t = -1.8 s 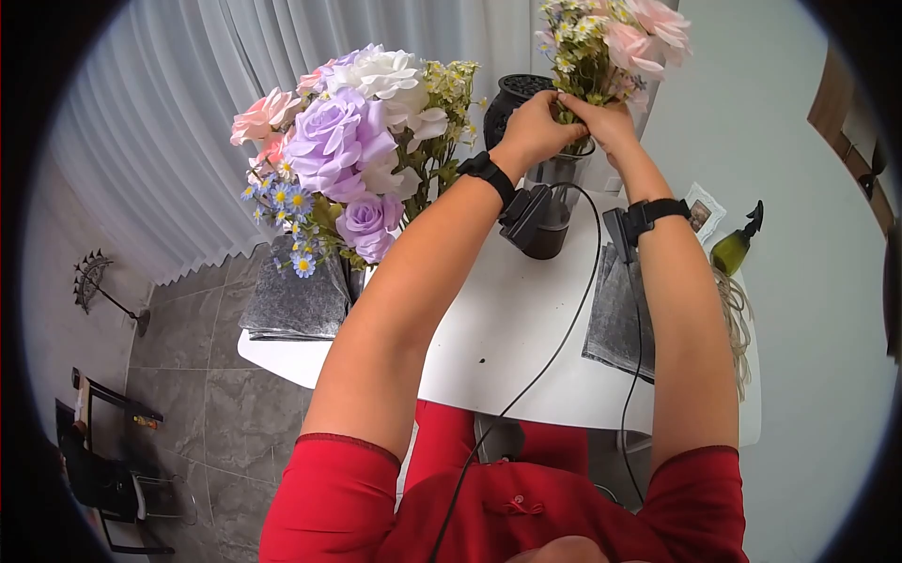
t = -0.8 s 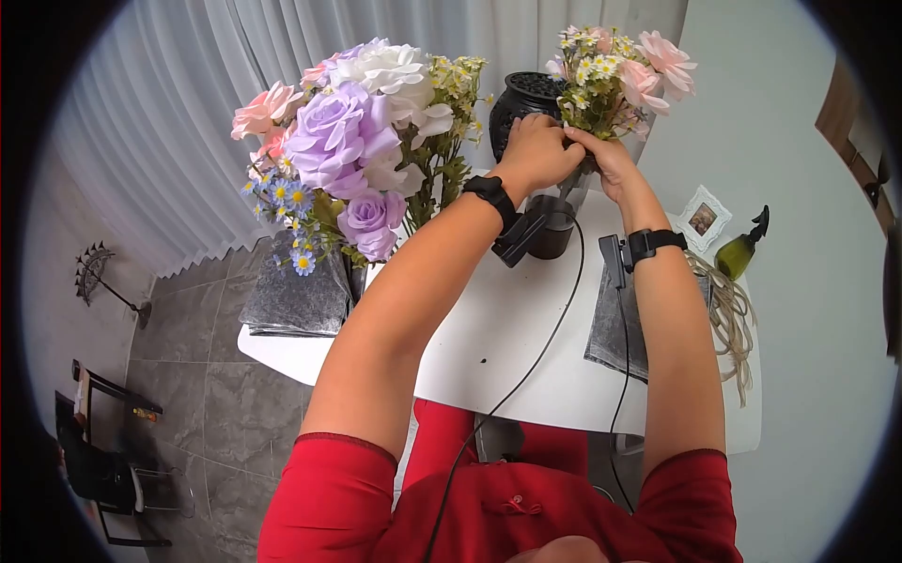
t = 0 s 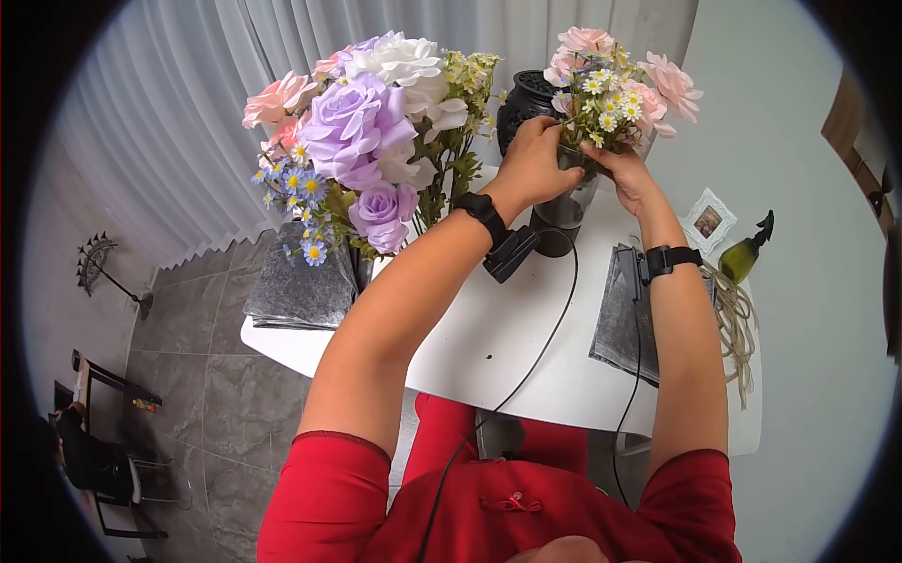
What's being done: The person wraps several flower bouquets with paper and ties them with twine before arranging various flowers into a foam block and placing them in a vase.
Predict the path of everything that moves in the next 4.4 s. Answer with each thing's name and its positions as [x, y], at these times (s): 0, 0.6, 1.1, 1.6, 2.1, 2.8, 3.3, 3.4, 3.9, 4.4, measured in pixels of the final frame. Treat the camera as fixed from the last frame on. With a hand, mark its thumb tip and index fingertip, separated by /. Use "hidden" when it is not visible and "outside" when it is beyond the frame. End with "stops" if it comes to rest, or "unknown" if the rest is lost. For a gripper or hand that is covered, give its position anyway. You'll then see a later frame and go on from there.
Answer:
purple and pink rose bunch with daisies: [468, 90] [468, 90] [468, 90] [537, 111] [547, 115] [512, 109] [560, 118] [569, 126] [530, 135] [541, 126]
white, purple and pink mixed bouquet: [358, 146] [358, 146] [358, 146] [419, 118] [410, 117] [385, 121] [392, 123] stops
round green perforated flower holder: hidden [419, 268] [420, 270] [452, 255] stops
left hand: [579, 172]/[558, 127] [551, 219]/[538, 174] [420, 280]/[389, 258] [471, 250]/[443, 219] [461, 245]/[431, 234] [455, 251]/[448, 250] [449, 253]/[445, 248] [450, 255]/[445, 248] [464, 260]/[443, 252] [460, 259]/[444, 252]
right hand: [584, 145]/[588, 130] [598, 201]/[606, 191] [451, 245]/[453, 227] [478, 249]/[482, 244] [477, 247]/[480, 247] [467, 244]/[472, 241] [483, 239]/[484, 234] [475, 242]/[479, 239] [466, 246]/[468, 242] [478, 234]/[481, 234]

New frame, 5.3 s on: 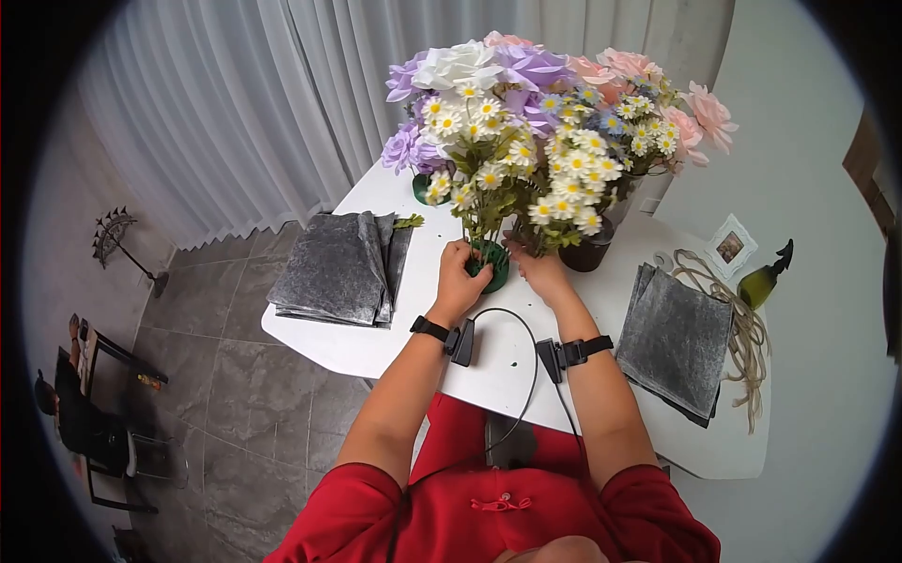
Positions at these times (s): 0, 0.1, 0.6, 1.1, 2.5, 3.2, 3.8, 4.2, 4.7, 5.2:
pink rose and daisy bunch: [662, 124] [662, 124] [662, 124] [662, 124] [662, 124] [662, 124] [653, 110] [667, 113] [684, 117] [690, 115]
purple and pink rose bunch with daisies: [567, 146] [565, 144] [616, 164] [585, 141] [689, 124] [629, 63] [617, 31] [621, 23] [613, 73] [603, 77]
left hand: [487, 268]/[479, 257] [487, 268]/[479, 256] [488, 269]/[478, 256] [481, 268]/[482, 258] [475, 247]/[458, 230] [673, 148]/[653, 138] outside [667, 32]/[635, 15] [629, 124]/[603, 106] [633, 140]/[613, 121]
right hand: [510, 243]/[508, 241] [511, 244]/[509, 240] [542, 229]/[536, 224] [513, 238]/[515, 231] [583, 218]/[579, 222] [573, 270]/[571, 226] [625, 135]/[648, 120] [640, 139]/[652, 124] [635, 143]/[648, 132] [643, 135]/[657, 119]

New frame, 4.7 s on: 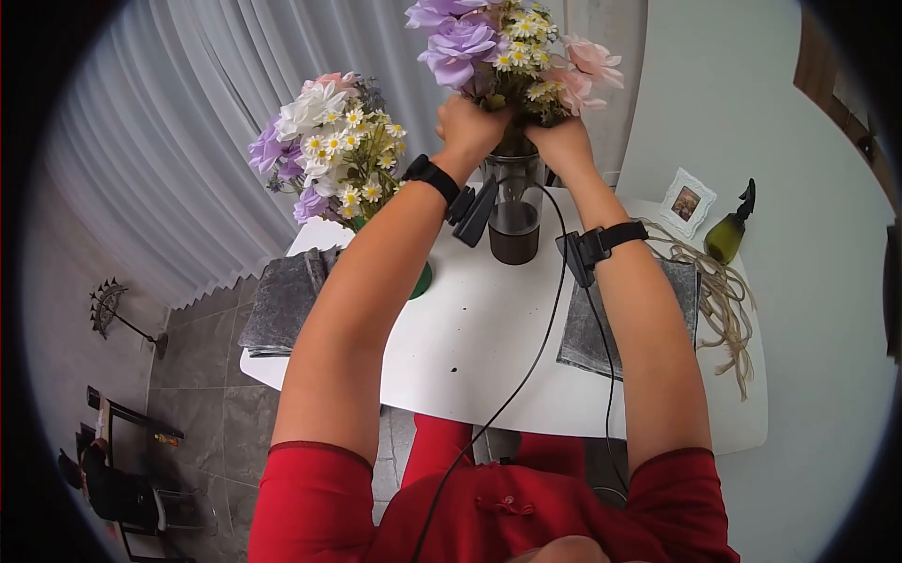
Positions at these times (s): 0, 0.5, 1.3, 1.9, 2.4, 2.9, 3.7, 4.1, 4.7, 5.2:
pink rose and daisy bunch: [571, 79] [574, 74] [560, 81] [536, 56] [566, 68] [558, 75] stops
purple and pink rose bunch with daisies: [490, 59] [480, 67] [486, 77] [482, 70] [483, 88] [430, 96] stops
white, purple and pink mixed bouquet: [330, 146] [330, 146] [330, 146] [330, 146] [330, 146] [330, 146] [316, 163] [318, 168] [304, 176] [339, 154]
round green perforated flower holder: [421, 277] [421, 277] [421, 277] [421, 277] [421, 277] [421, 277] [407, 277] [406, 279] stops
left hand: [512, 106]/[486, 95] [518, 121]/[501, 107] [509, 90]/[479, 52] [489, 67]/[465, 24] [478, 69]/[455, 32] [412, 330]/[411, 315] [417, 279]/[386, 259] [421, 281]/[385, 261] [422, 281]/[395, 260] [421, 282]/[394, 257]
right hand: [529, 122]/[546, 107] [532, 111]/[547, 90] [521, 119]/[537, 90] [516, 87]/[526, 63] [538, 89]/[552, 76] [512, 235]/[514, 226] [402, 240]/[406, 242] [401, 246]/[404, 234] [377, 258]/[386, 251] [389, 239]/[391, 239]

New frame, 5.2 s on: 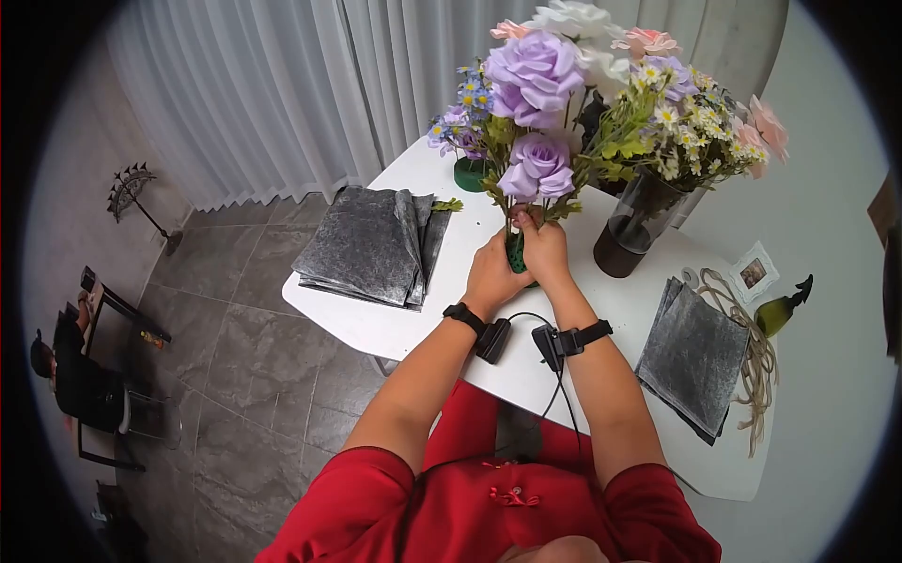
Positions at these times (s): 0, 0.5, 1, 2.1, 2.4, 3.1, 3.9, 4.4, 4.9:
white, purple and pink mixed bouquet: [558, 113] [553, 112] [532, 112] [461, 136] [529, 138] [577, 102] [486, 95] [582, 144] [620, 147]
left hand: [539, 265]/[515, 230] [541, 270]/[509, 233] [543, 273]/[517, 241] [545, 275]/[518, 238] [546, 276]/[520, 238] [543, 275]/[515, 235] [543, 274]/[519, 235] [542, 282]/[543, 258] [540, 280]/[552, 259]
right hand: [522, 211]/[517, 211] [516, 219]/[519, 218] [516, 206]/[512, 208] [521, 208]/[526, 199] [533, 199]/[536, 186] [544, 169]/[547, 162] [542, 172]/[548, 163] [595, 221]/[602, 198] [614, 222]/[620, 202]

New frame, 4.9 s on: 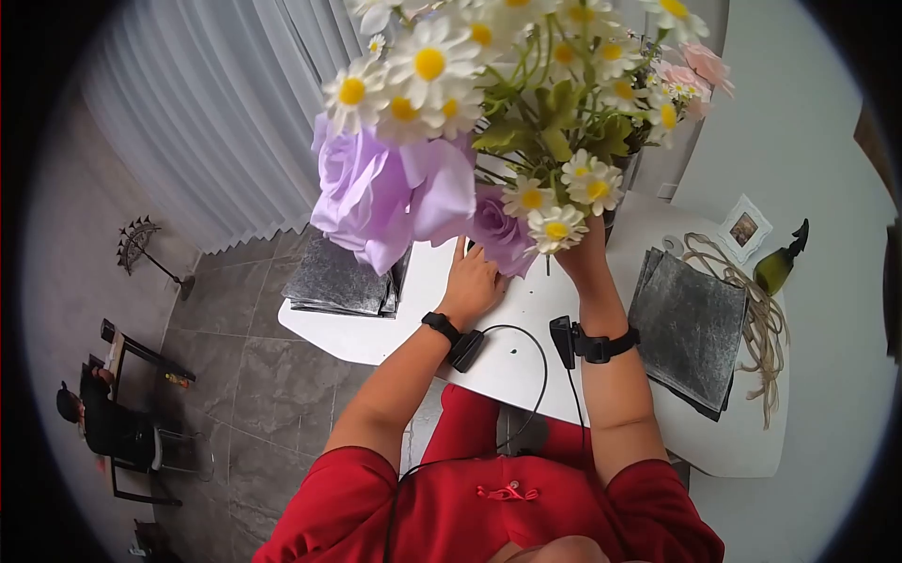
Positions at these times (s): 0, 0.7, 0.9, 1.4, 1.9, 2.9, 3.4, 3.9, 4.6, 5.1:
white, purple and pink mixed bouquet: [493, 127] [477, 136] [483, 133] [485, 131] [481, 134] [466, 129] [519, 125] [503, 140] [487, 125] [511, 124]
left hand: [503, 272]/[510, 250] [513, 268]/[511, 232] [508, 271]/[506, 236] [497, 271]/[493, 245] [488, 273]/[487, 252] [497, 272]/[481, 234] [490, 229]/[483, 209] [470, 217]/[462, 205] [532, 339]/[549, 311] [535, 300]/[543, 266]

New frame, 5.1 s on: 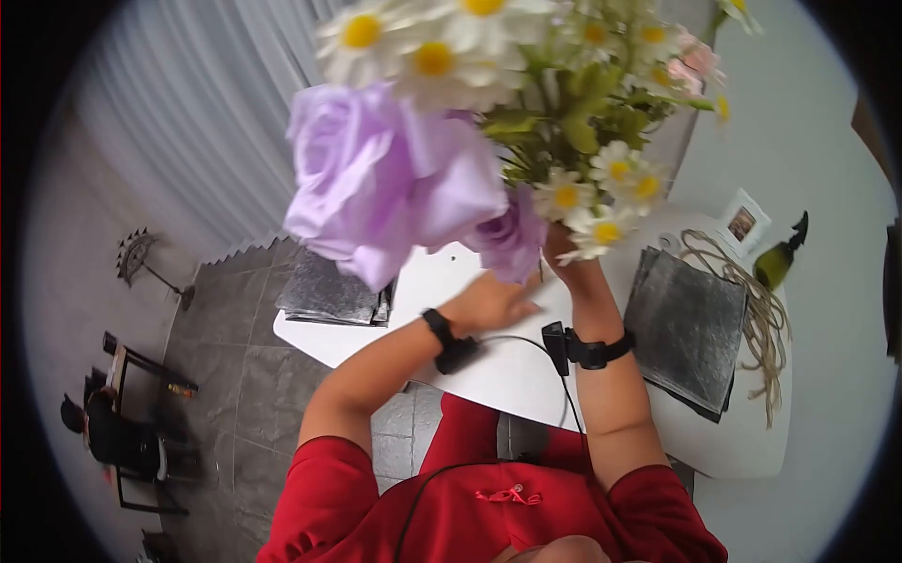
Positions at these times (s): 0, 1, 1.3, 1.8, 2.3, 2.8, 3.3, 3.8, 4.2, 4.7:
pink rose and daisy bunch: [693, 65] [693, 65] [693, 65] [693, 65] [693, 65] [693, 65] [693, 65] [693, 65] [655, 76] [611, 53]
purple and pink rose bunch with daisies: hidden hidden hidden [541, 42] [541, 42] [541, 42] [541, 42] [541, 42] [577, 68] [559, 63]
white, purple and pink mixed bouquet: [493, 127] [525, 124] [503, 131] [474, 128] [481, 158] [486, 252] [543, 197] [850, 126] [775, 54] [719, 33]
left hand: [528, 305]/[534, 270] [442, 250]/[436, 238] [452, 226]/[445, 209] [495, 284]/[500, 269] [486, 324]/[499, 321] [492, 345]/[507, 339] [526, 334]/[535, 326] [593, 186]/[562, 154] [611, 142]/[581, 96] [594, 124]/[571, 91]
right hand: [535, 204]/[537, 185] [530, 214]/[535, 188] [531, 208]/[536, 184] [476, 237]/[472, 218] [458, 297]/[454, 300] [520, 296]/[503, 299] [611, 292]/[585, 285] [780, 126]/[749, 123] [716, 64]/[697, 43] [646, 40]/[650, 22]

